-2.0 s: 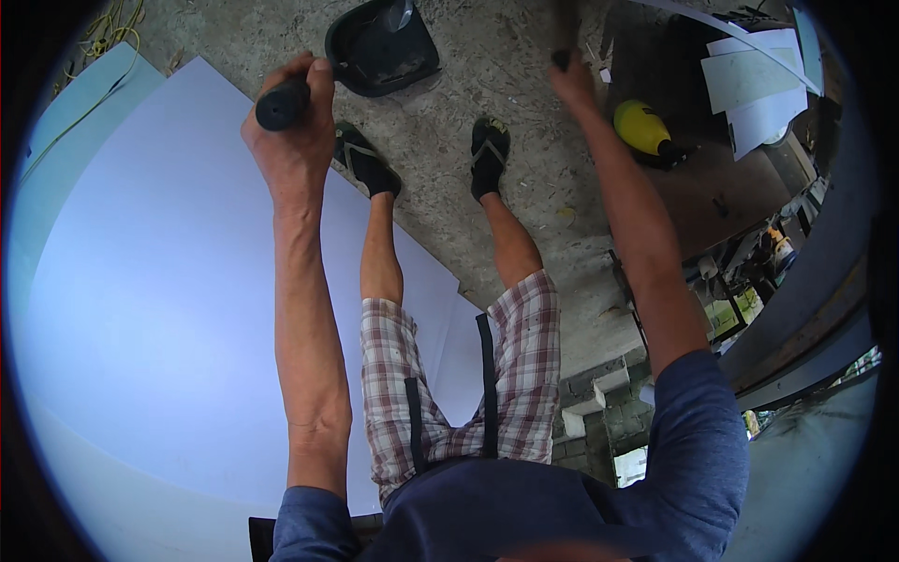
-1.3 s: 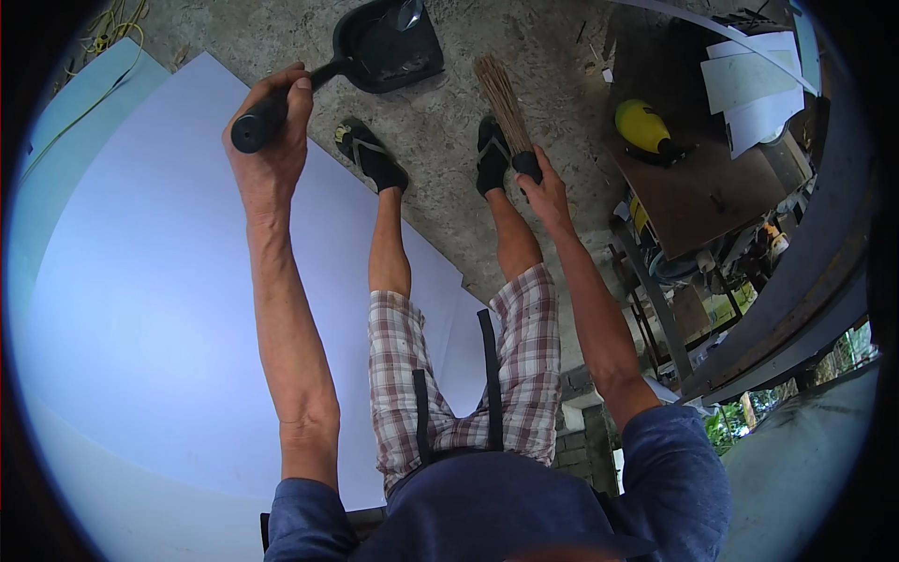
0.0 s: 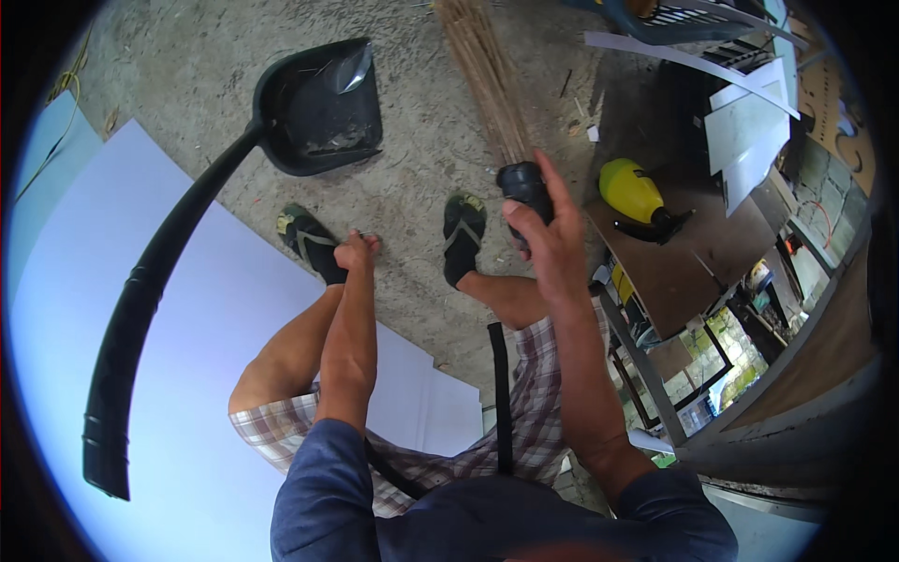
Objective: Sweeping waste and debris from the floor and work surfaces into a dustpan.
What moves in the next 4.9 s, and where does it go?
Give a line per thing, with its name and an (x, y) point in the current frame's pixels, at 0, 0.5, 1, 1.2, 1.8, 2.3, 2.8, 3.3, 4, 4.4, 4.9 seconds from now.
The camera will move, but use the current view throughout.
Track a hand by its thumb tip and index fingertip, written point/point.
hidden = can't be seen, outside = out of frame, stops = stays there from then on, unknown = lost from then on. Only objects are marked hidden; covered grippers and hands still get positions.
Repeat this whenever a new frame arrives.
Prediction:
black long-handled dustpan: (316, 110) (316, 110) (316, 110) (316, 110) (316, 110) (316, 110) (316, 110) (316, 110) (316, 110) (316, 110) (339, 95)
short stick broom with black grip: (500, 119) (485, 147) (594, 465) (608, 496) (644, 495) (640, 492) (632, 517) (620, 514) (588, 449) (581, 201) (495, 73)
left hand: (355, 227)/(365, 235) (359, 251)/(371, 256) outside unknown
right hand: (517, 204)/(538, 157) (496, 239)/(518, 183) (580, 484)/(586, 459) (604, 504)/(609, 486) (643, 505)/(652, 485) (643, 502)/(652, 472) (638, 520)/(644, 506) (623, 519)/(625, 508) (599, 465)/(601, 445) (588, 286)/(611, 219) outside

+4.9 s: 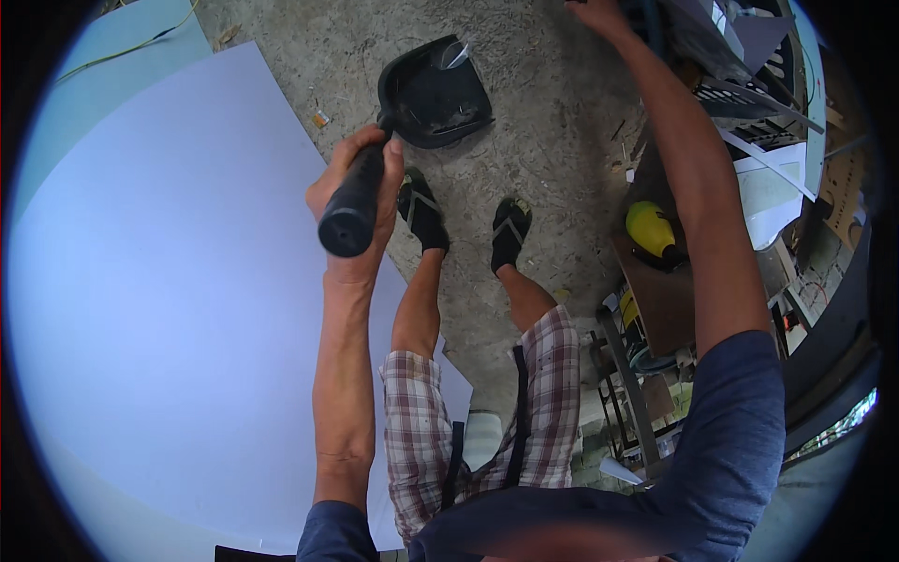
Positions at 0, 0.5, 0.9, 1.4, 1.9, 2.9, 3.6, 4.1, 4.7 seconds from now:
black long-handled dustpan: (431, 96) (429, 107) (411, 101) (415, 103) (406, 107) (454, 134) (440, 138) (438, 130) (423, 157)
short stick broom with black grip: (551, 105) (511, 36) (558, 57) (534, 115) (536, 152) (580, 220) (558, 182) (505, 178) (475, 229)
left hand: (393, 146)/(376, 140) (386, 152)/(372, 152) (371, 151)/(356, 145) (402, 167)/(389, 151) (402, 187)/(393, 170) (525, 214)/(521, 195) (482, 213)/(474, 201) (471, 202)/(457, 192) (430, 257)/(424, 244)
right hand: (555, 11)/outside (513, 67)/(518, 36) (542, 105)/(559, 73) (524, 162)/(547, 145) (532, 200)/(557, 181) (591, 249)/(594, 240) (554, 216)/(571, 204) (520, 227)/(534, 197) (482, 283)/(503, 256)

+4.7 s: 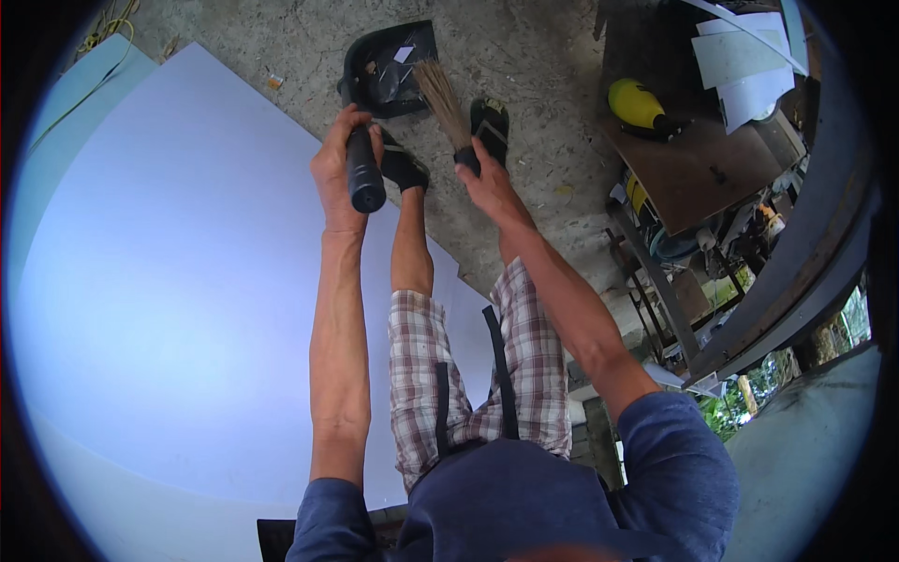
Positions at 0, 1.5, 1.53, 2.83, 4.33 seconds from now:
black long-handled dustpan: (389, 69) (647, 218) (646, 217) (634, 227) (647, 204)
short stick broom with black grip: (448, 115) (564, 264) (559, 256) (571, 206) (604, 192)
left hand: (377, 129)/(368, 118) (628, 218)/(635, 214) (627, 220)/(635, 216) (634, 221)/(638, 217) (657, 190)/(656, 184)
right hand: (467, 167)/(486, 138) (553, 254)/(546, 255) (550, 248)/(542, 249) (547, 229)/(555, 225) (590, 218)/(602, 205)

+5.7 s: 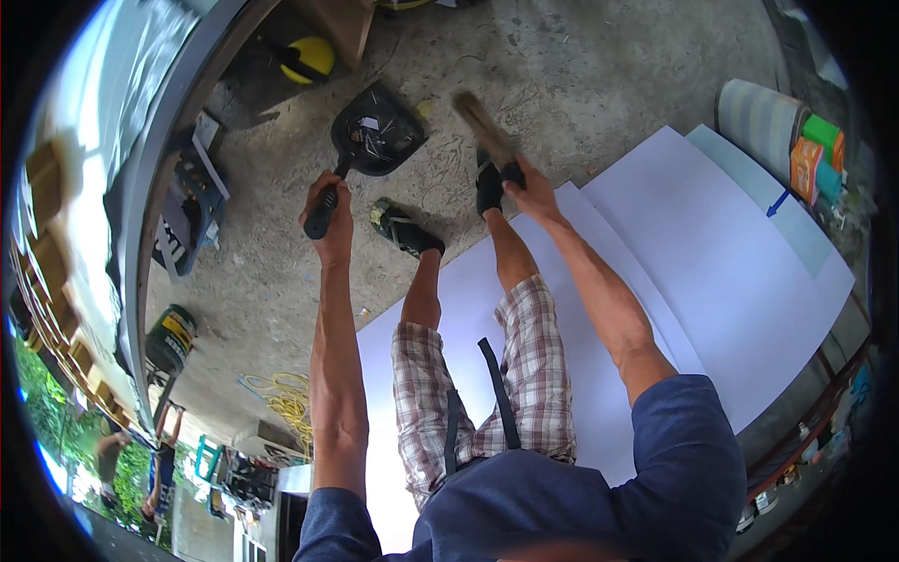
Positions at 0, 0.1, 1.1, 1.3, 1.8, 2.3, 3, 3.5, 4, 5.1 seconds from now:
black long-handled dustpan: (377, 131) (394, 116) (595, 19) (626, 19) (677, 17) (668, 5) outside outside outside (589, 17)
short stick broom with black grip: (490, 138) (517, 125) (631, 88) (677, 94) (695, 56) (680, 33) outside (609, 5) (641, 37) (651, 91)
left hand: (341, 183)/(336, 176) (354, 171)/(350, 162) (560, 7)/(555, 3) (595, 12)/(589, 7) (659, 10)/(655, 5) (652, 7)/(647, 3) outside outside (570, 5)/(564, 1) (553, 28)/(550, 22)
right hand: (505, 181)/(517, 152) (527, 168)/(540, 144) (644, 123)/(644, 117) (679, 120)/(676, 120) (691, 70)/(689, 74) (676, 52)/(675, 51) (626, 22)/(625, 10) (624, 33)/(625, 23) (634, 66)/(638, 57) (644, 109)/(649, 109)

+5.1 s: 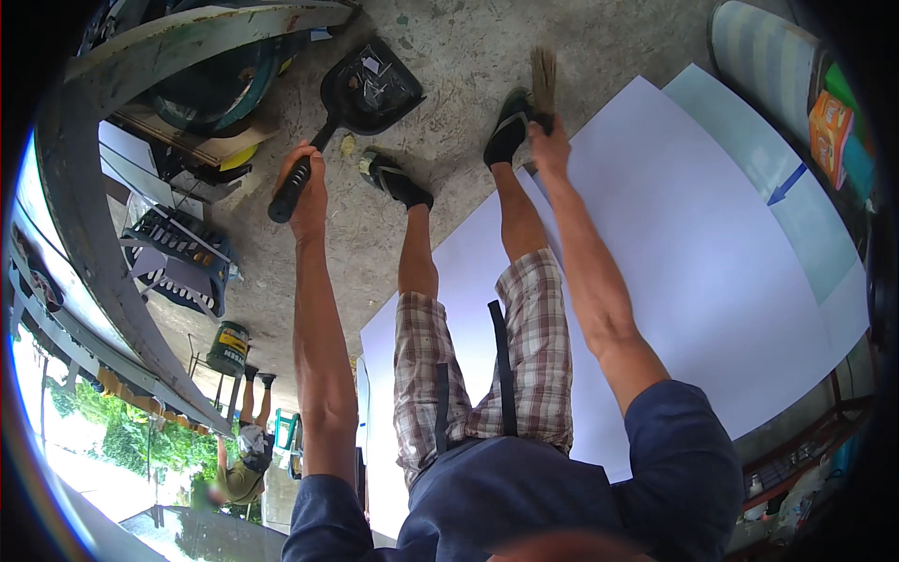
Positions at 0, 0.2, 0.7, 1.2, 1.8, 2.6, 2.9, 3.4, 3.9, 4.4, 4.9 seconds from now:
black long-handled dustpan: (369, 89) (366, 99) (359, 108) (332, 106) (306, 127) (290, 324) (313, 334) (323, 332) (334, 338) (341, 341) (344, 356)
short stick broom with black grip: (542, 91) (442, 122) (416, 131) (392, 11) (387, 79) (388, 265) (320, 257) (336, 267) (361, 279) (400, 277) (319, 281)
left hand: (318, 157)/(313, 150) (325, 168)/(320, 162) (327, 176)/(322, 171) (309, 178)/(306, 174) (286, 176)/(283, 172) (333, 370)/(332, 366) (351, 370)/(351, 368) (339, 344)/(338, 343) (347, 346)/(346, 344) (358, 357)/(357, 355) (388, 383)/(389, 379)
right hand: (528, 124)/(545, 115) (441, 161)/(456, 143) (421, 168)/(434, 141) (415, 51)/(424, 24) (405, 114)/(415, 87) (433, 297)/(412, 259) (350, 273)/(333, 243) (358, 277)/(345, 257) (381, 282)/(363, 265) (407, 292)/(407, 267) (339, 287)/(318, 270)

